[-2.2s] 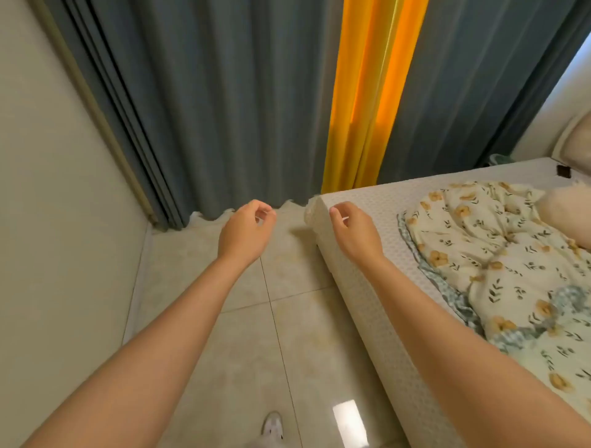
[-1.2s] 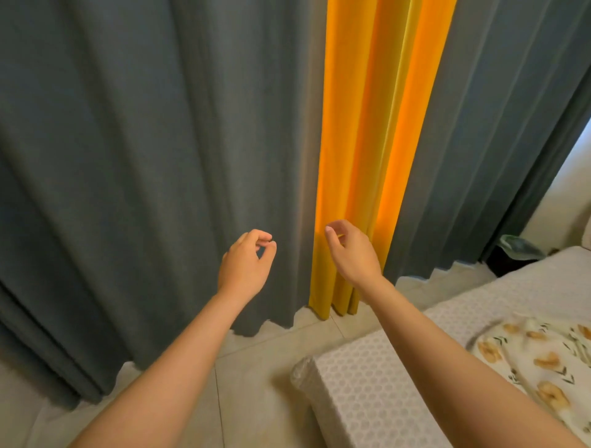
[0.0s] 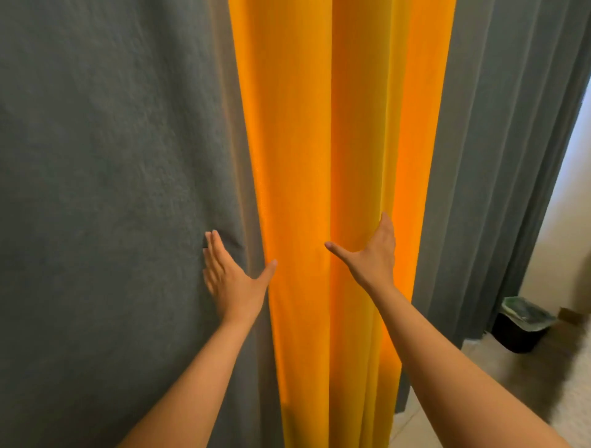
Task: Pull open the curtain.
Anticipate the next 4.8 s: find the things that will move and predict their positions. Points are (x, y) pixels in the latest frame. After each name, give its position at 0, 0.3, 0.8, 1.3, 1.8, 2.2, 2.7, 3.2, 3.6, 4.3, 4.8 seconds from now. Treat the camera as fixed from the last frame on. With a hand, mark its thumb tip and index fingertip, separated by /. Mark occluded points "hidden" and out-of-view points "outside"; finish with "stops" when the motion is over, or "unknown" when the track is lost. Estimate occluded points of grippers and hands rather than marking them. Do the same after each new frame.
grey and yellow curtain: (199, 217) (202, 209) (42, 236) outside hidden hidden hidden hidden hidden hidden hidden
left hand: (277, 259)/(211, 232) (279, 254)/(226, 226) (144, 273)/(109, 244) outside unknown
right hand: (327, 242)/(385, 213) (306, 229)/(340, 204) (180, 238)/(184, 224) outside unknown

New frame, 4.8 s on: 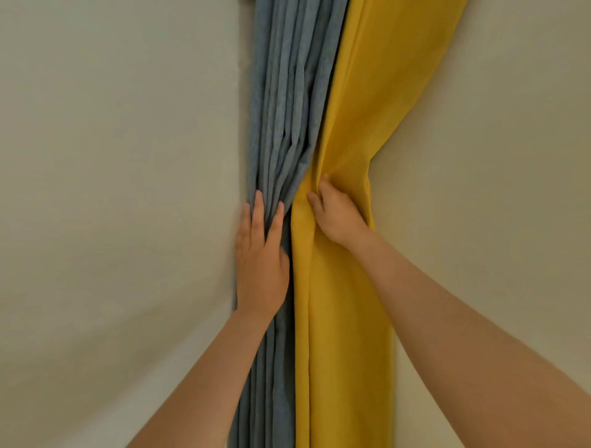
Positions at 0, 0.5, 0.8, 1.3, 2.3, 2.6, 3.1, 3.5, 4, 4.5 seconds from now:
grey and yellow curtain: (319, 212) (380, 302) (380, 302) (380, 302) (380, 302) hidden hidden hidden hidden hidden
left hand: (279, 247)/(278, 201) (403, 356)/(411, 322) outside unknown
right hand: (309, 191)/(317, 172) (422, 278)/(422, 250) outside unknown

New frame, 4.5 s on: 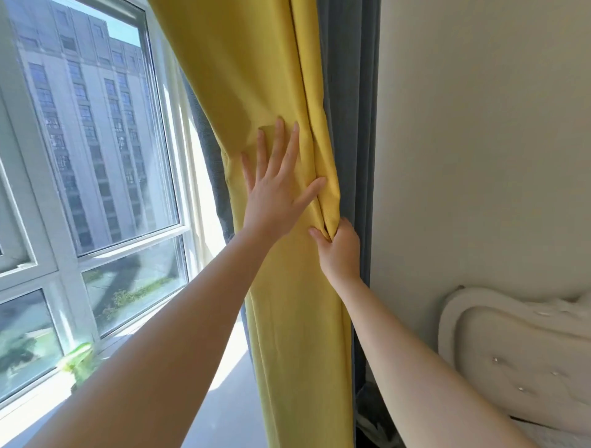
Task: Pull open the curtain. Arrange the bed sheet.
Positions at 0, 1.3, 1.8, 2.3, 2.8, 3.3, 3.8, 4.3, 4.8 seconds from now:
grey and yellow curtain: (295, 203) (347, 162) (337, 153) (334, 147) (339, 134) (357, 134) (347, 139) (344, 171) (344, 206)
left hand: (325, 175)/(294, 125) (363, 167)/(354, 150) (357, 150)/(344, 131) (343, 109)/(333, 80) (344, 90)/(343, 74) (355, 97)/(362, 80) (355, 126)/(349, 110) (350, 170)/(350, 158) (394, 221)/(399, 220)
right hand: (310, 226)/(319, 228) (362, 182)/(364, 170) (349, 191)/(354, 178) (334, 143)/(358, 131) (344, 130)/(346, 127) (364, 126)/(363, 128) (354, 138)/(358, 139) (359, 166)/(370, 161) (418, 228)/(418, 229)

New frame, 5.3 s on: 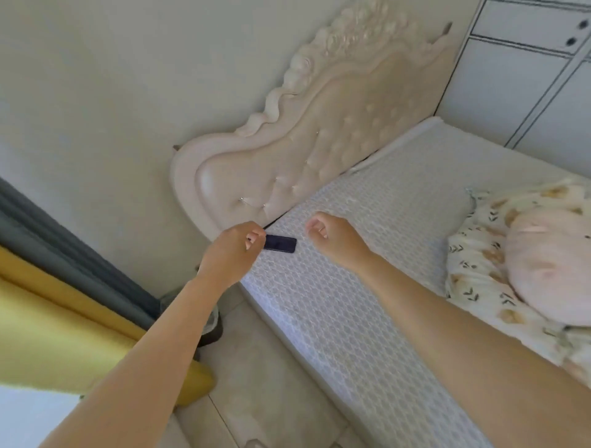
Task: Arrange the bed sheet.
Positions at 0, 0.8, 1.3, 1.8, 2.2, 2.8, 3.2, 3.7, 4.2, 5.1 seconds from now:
white floral quilt: (508, 272) (508, 272) (508, 272) (570, 282) (569, 290) outside outside outside outside outside
left hand: (260, 236)/(266, 236) (433, 311)/(436, 314) (451, 304)/(452, 304) (459, 299)/(458, 297) (468, 304)/(465, 305) (511, 273)/(503, 270) (505, 215)/(506, 211) (571, 126)/(567, 121) (545, 231)/(552, 225) (470, 264)/(455, 272)
right hand: (311, 228)/(307, 229) (495, 357)/(491, 354) (480, 317)/(491, 309) (496, 333)/(513, 316) (522, 323)/(516, 323) (586, 332)/(571, 325) outside/(589, 265) outside (524, 253)/(551, 244) outside

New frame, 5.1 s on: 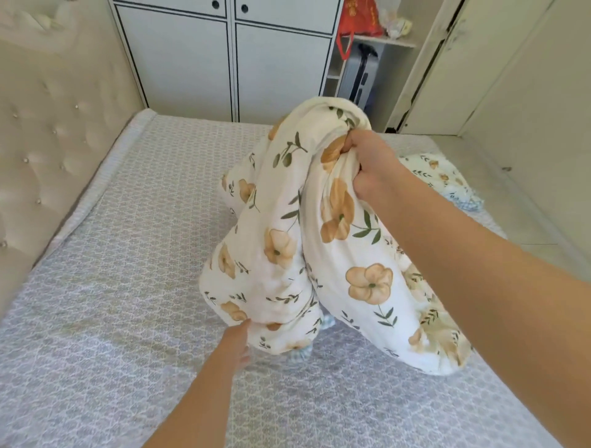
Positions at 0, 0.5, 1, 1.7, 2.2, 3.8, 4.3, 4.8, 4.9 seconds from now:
white floral quilt: (328, 245) (348, 245) (334, 280) (333, 307) (325, 308) outside (77, 407) (95, 423) (92, 422)
left hand: (252, 320)/(246, 332) (235, 237)/(247, 231) (211, 187)/(209, 198) (182, 228)/(205, 245) (188, 215)/(198, 210) unknown
right hand: (339, 158)/(331, 143) (390, 188)/(388, 178) (221, 242)/(248, 200) (283, 230)/(284, 219) (291, 266)/(294, 243) outside outside outside outside

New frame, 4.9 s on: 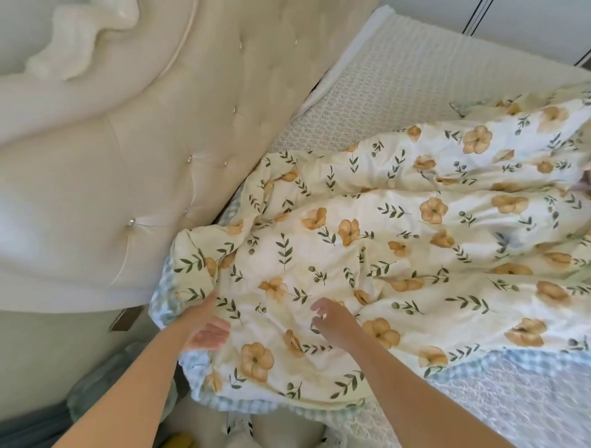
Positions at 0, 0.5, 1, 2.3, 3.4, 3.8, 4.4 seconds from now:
white floral quilt: (379, 254) (379, 260) (372, 261) (368, 248) (371, 252) stops
left hand: (223, 295)/(228, 332) (244, 316)/(238, 280) (250, 256)/(224, 229) (210, 292)/(228, 265) (194, 296)/(205, 295) (235, 306)/(262, 290) (429, 361)/(441, 342)
right hand: (317, 317)/(311, 309) (347, 362)/(349, 338) (341, 299)/(360, 263) (284, 362)/(282, 316) (368, 370)/(370, 368) (317, 377)/(320, 356) (518, 395)/(523, 385)

